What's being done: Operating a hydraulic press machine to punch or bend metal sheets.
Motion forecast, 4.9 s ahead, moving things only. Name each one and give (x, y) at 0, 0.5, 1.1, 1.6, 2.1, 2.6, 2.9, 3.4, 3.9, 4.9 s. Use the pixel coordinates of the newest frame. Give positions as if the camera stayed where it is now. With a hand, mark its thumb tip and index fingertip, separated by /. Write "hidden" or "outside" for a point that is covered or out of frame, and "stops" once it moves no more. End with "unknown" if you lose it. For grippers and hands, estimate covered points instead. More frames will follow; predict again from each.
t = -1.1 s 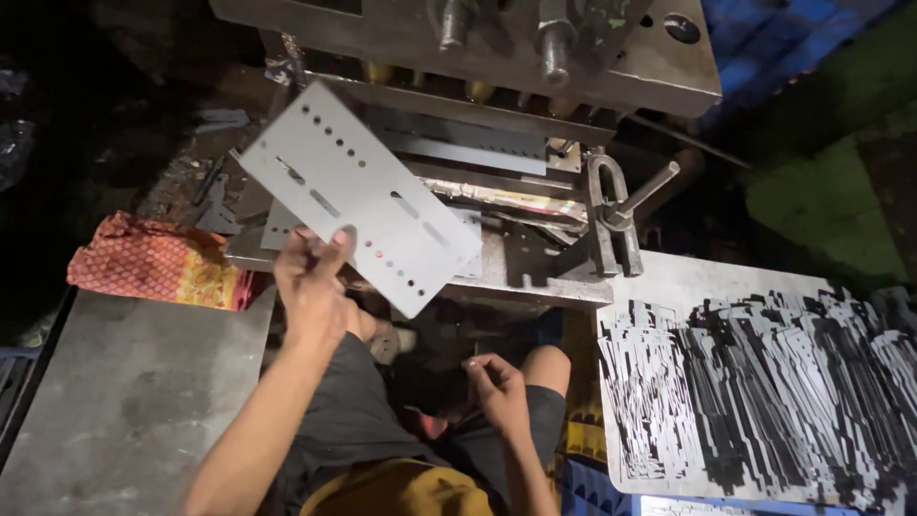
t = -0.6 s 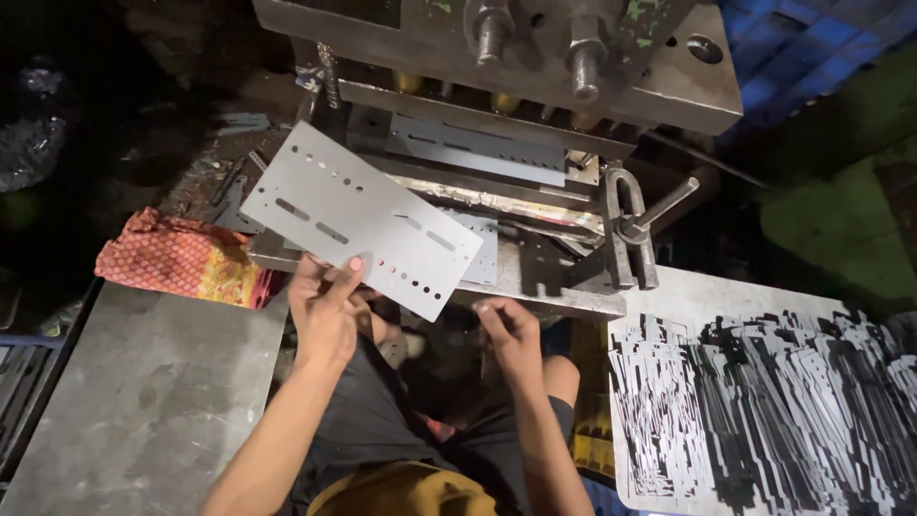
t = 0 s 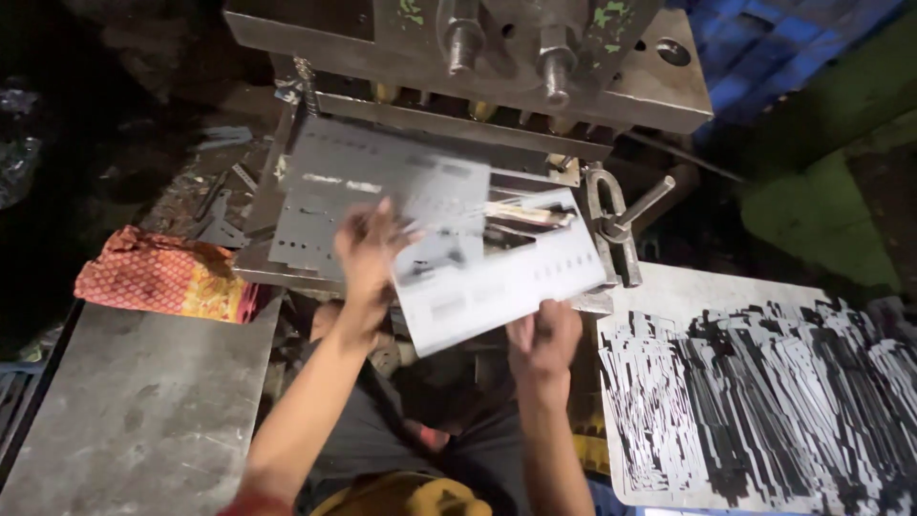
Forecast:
perforated grey metal sheet: (499, 275) (503, 397) (423, 294) (416, 215) (437, 153) (464, 161) (464, 161) (464, 161) hidden hidden
perforated grey metal sheet: (387, 193) (467, 156) (467, 156) (467, 156) (471, 284) (460, 362) (462, 384) (461, 376) (444, 231) (462, 158)
perforated grey metal sheet: (449, 248) (449, 248) (449, 248) (449, 248) (449, 248) (449, 248) (449, 248) (449, 248) (372, 234) (307, 223)
left hand: (408, 233)/(402, 213) (506, 234)/(513, 259) (367, 318)/(381, 281) (384, 232)/(383, 202) (403, 193)/(408, 174) (448, 167)/(454, 186) (484, 305)/(492, 327) (414, 356)/(445, 343) (349, 257)/(362, 224) (292, 292)/(294, 290)
right hand: (544, 303)/(534, 308) (565, 410)/(545, 395) (504, 224)/(486, 216) (549, 240)/(528, 251) (543, 301)/(535, 319) (529, 376)/(515, 389) (542, 379)/(520, 379) (504, 299)/(490, 310) (525, 234)/(507, 251) (516, 299)/(511, 292)

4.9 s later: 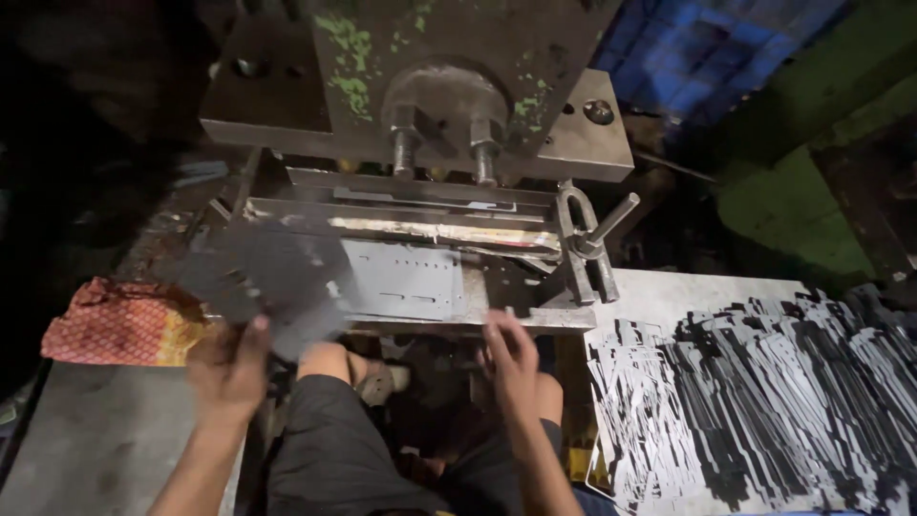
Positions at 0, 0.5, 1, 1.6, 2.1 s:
perforated grey metal sheet: (423, 196) (495, 328) hidden hidden hidden
perforated grey metal sheet: (269, 280) (411, 221) (423, 207) stops
perforated grey metal sheet: (394, 281) (394, 281) (394, 281) (330, 264) (324, 286)
left hand: (266, 346)/(268, 344) (406, 242)/(421, 246) (406, 340)/(389, 277) (296, 306)/(306, 286) (310, 326)/(321, 316)
right hand: (491, 328)/(485, 321) (566, 395)/(548, 394) (610, 464)/(586, 460) (597, 437)/(593, 433) (459, 221)/(446, 242)

